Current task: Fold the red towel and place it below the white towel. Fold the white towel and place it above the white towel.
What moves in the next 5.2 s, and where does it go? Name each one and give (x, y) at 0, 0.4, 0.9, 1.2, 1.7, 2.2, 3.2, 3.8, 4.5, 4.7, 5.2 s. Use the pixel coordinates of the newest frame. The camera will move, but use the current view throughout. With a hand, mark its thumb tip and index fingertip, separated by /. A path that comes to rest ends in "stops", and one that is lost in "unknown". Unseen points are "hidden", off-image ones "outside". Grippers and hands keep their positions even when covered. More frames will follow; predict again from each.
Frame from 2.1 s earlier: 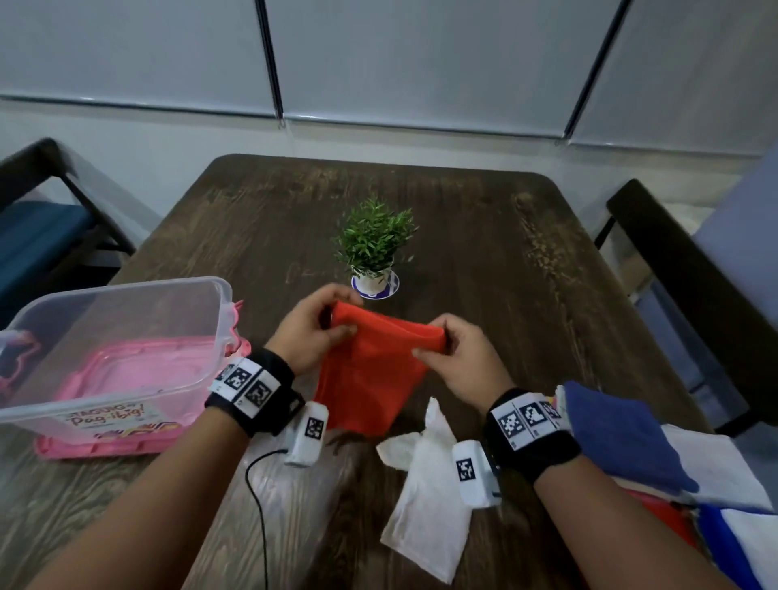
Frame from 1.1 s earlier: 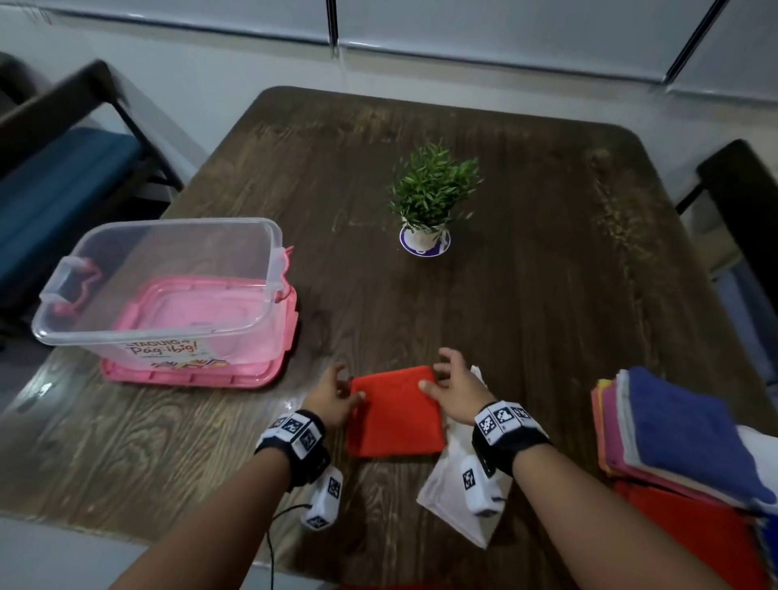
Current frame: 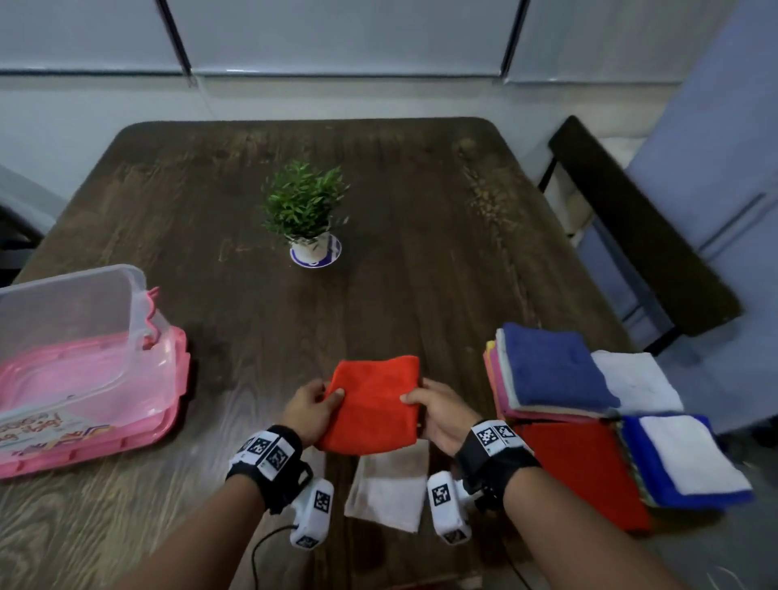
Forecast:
red towel: (373, 405) (393, 411) (403, 405) (462, 409) (567, 475) (558, 468) (603, 469) stops
white towel: (389, 484) (389, 484) (389, 484) (389, 484) (389, 484) (389, 484) (364, 445) (320, 315) (342, 441) (345, 459) (345, 438)
left hand: (345, 388)/(336, 396) (364, 397)/(363, 412) (389, 373)/(393, 386) (452, 406)/(445, 395) (569, 489)/(559, 442) (554, 465)/(530, 420) (356, 409)/(354, 393) (252, 289)/(264, 280) (273, 498)/(283, 492) (274, 491)/(272, 489) (278, 424)/(271, 419)
right hand: (398, 402)/(391, 388) (433, 400)/(428, 392) (432, 397)/(416, 410) (503, 415)/(498, 400) (621, 470)/(624, 472) (621, 467)/(629, 434) (383, 404)/(374, 396) (384, 277)/(375, 265) (420, 477)/(408, 474) (425, 482)/(417, 483) (405, 401)/(403, 387)

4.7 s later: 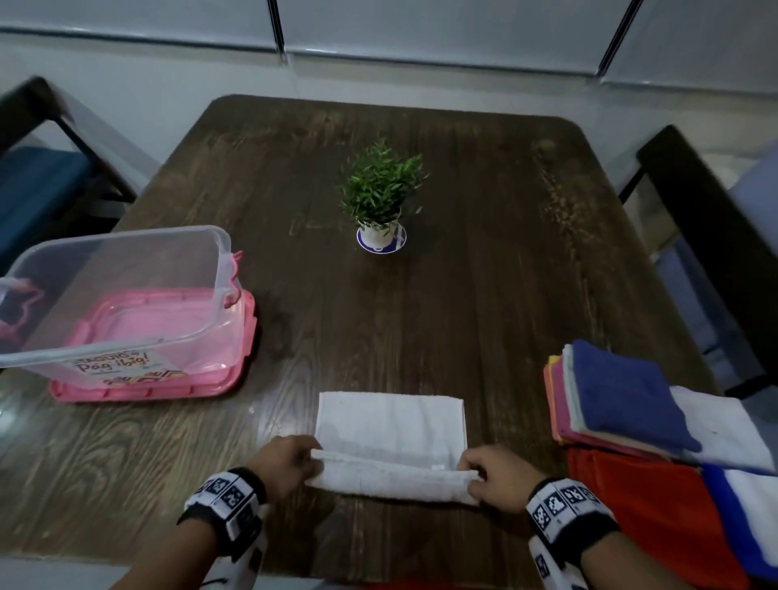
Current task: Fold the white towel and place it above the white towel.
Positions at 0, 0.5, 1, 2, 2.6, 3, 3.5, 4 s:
white towel: (391, 445) (391, 424) (391, 430) (383, 453) (406, 437) (405, 433) (409, 434) (588, 358)
left hand: (321, 463)/(320, 460) (330, 399)/(323, 393) (328, 411)/(327, 396) (317, 439)/(314, 432) (408, 394)/(395, 366) (378, 428)/(361, 419) (401, 459)/(381, 410) (581, 366)/(571, 304)
right hand: (469, 485)/(462, 484) (456, 400)/(455, 385) (445, 430)/(459, 411) (445, 439)/(454, 435) (442, 432)/(444, 429) (429, 440)/(442, 453) (420, 450)/(431, 430) (606, 372)/(548, 391)

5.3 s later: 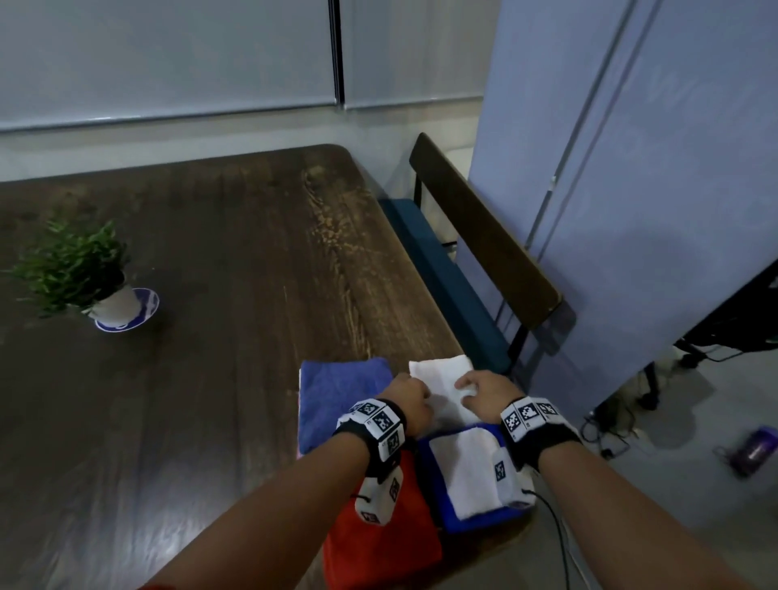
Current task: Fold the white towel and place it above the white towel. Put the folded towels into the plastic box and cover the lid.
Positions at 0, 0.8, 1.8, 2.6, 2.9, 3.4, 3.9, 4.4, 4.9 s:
red towel: (383, 541) (383, 541) (383, 541) (383, 541) (383, 541) (368, 526) (354, 532) (104, 415) (71, 478)
stack of red towels: hidden hidden hidden hidden hidden (370, 544) (359, 547) (115, 419) (82, 482)
clear plastic box: outside outside outside (129, 458) (86, 465) (86, 465) (86, 465) (86, 465) (155, 458)
left hand: (427, 401)/(428, 393) outside/(0, 398) outside outside (235, 415)/(237, 415) (361, 531)/(355, 499) (343, 517)/(330, 477) (78, 415)/(110, 355) outside
right hand: (464, 399)/(454, 387) (110, 385)/(109, 390) outside (213, 428)/(232, 402) (335, 398)/(334, 397) (388, 515)/(381, 477) (361, 528)/(368, 499) (166, 433)/(222, 377) (89, 465)/(150, 414)

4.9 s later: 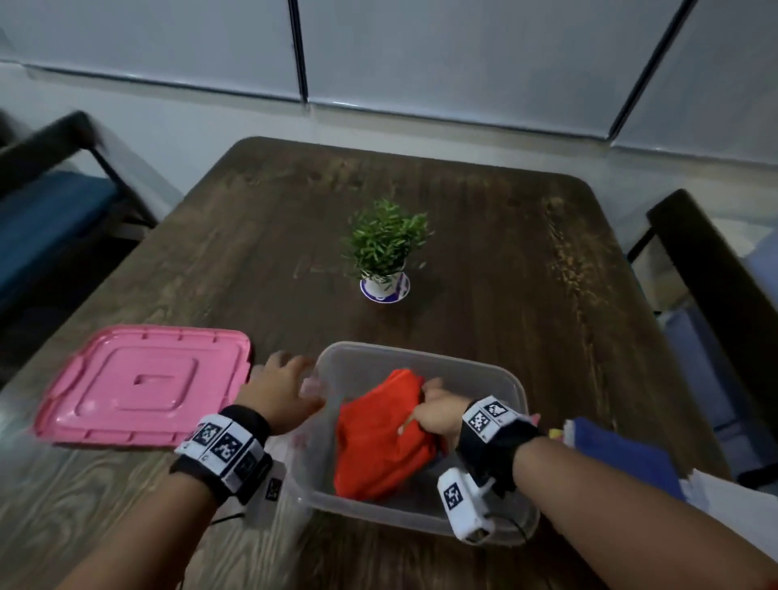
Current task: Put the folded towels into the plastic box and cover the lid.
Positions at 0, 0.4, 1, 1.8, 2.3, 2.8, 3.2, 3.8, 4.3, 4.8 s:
red towel: (381, 434) (366, 440) (365, 446) (377, 463) stops
stack of red towels: (384, 440) (371, 447) (368, 453) (404, 466) (404, 466) (404, 466) (404, 466) hidden hidden hidden
multicolored towel stack with purple-blue top: (622, 457) (622, 457) (622, 457) (626, 485) (609, 486) (684, 428) (444, 393) (367, 429) (351, 401) (351, 401)
clear plastic box: (413, 438) (421, 453) (420, 453) (405, 440) stops
left hand: (326, 398)/(311, 362) (314, 409)/(320, 377) (313, 413)/(313, 380) (616, 458)/(562, 432) (627, 502)/(583, 492) (690, 432)/(639, 417) (445, 392)/(427, 375) (351, 432)/(356, 394) (443, 406)/(441, 392) (696, 486)/(675, 484)
right hand: (395, 429)/(423, 399) (371, 431)/(404, 426) (384, 431)/(407, 432) (641, 490)/(633, 469) (622, 502)/(618, 470) (706, 446)/(662, 419) (468, 402)/(460, 386) (374, 432)/(394, 427) (448, 394)/(455, 412) (765, 486)/(770, 497)

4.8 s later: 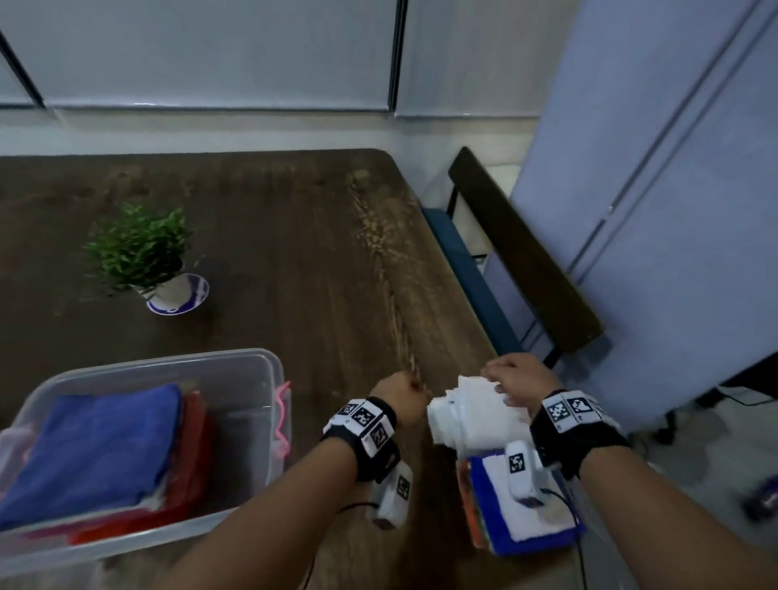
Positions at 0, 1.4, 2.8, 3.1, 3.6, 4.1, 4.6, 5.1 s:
white towel: (489, 414) (247, 347) (209, 380) (214, 405) (223, 424) (229, 421) (224, 443) (224, 443)
stack of white towels: (477, 417) (245, 370) (208, 397) (214, 417) (222, 433) (228, 427) (221, 448) (221, 448)
left hand: (430, 393)/(423, 397) (227, 371)/(234, 331) (175, 414)/(174, 422) (212, 408)/(206, 401) (208, 434)/(216, 419) (219, 468)/(228, 439) (318, 410)/(309, 412) (522, 525)/(502, 510)
right hand: (482, 373)/(485, 381) (250, 334)/(260, 324) (234, 365)/(245, 365) (224, 409)/(271, 364) (246, 407)/(249, 393) (243, 473)/(243, 450) (350, 368)/(347, 363) (512, 517)/(522, 504)

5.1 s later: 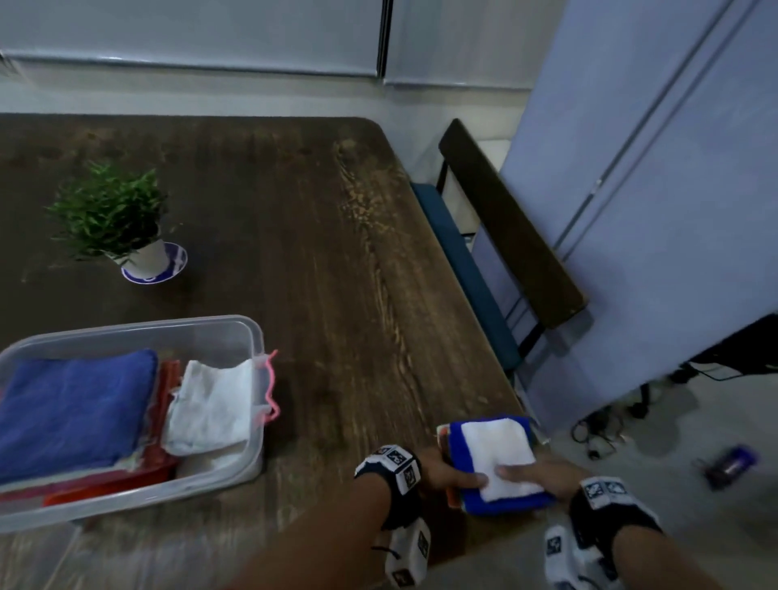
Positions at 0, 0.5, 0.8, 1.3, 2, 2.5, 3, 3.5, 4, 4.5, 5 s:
blue towel stack with white top: (496, 462) (427, 380) (213, 294) (158, 370) (174, 409) (186, 419) (201, 394) (210, 394) (236, 377) stops
left hand: (498, 485)/(480, 473) (442, 379)/(415, 354) (247, 287)/(247, 300) (172, 373)/(188, 371) (171, 410)/(165, 342) (178, 427)/(181, 388) (181, 413)/(184, 362) (169, 427)/(185, 353) outside outside outside
right hand: (488, 478)/(499, 467) (434, 392)/(428, 378) (282, 301)/(278, 298) (192, 364)/(244, 336) (214, 418)/(190, 376) (216, 445)/(200, 387) (210, 413)/(196, 363) (207, 413)/(191, 367) outside outside outside

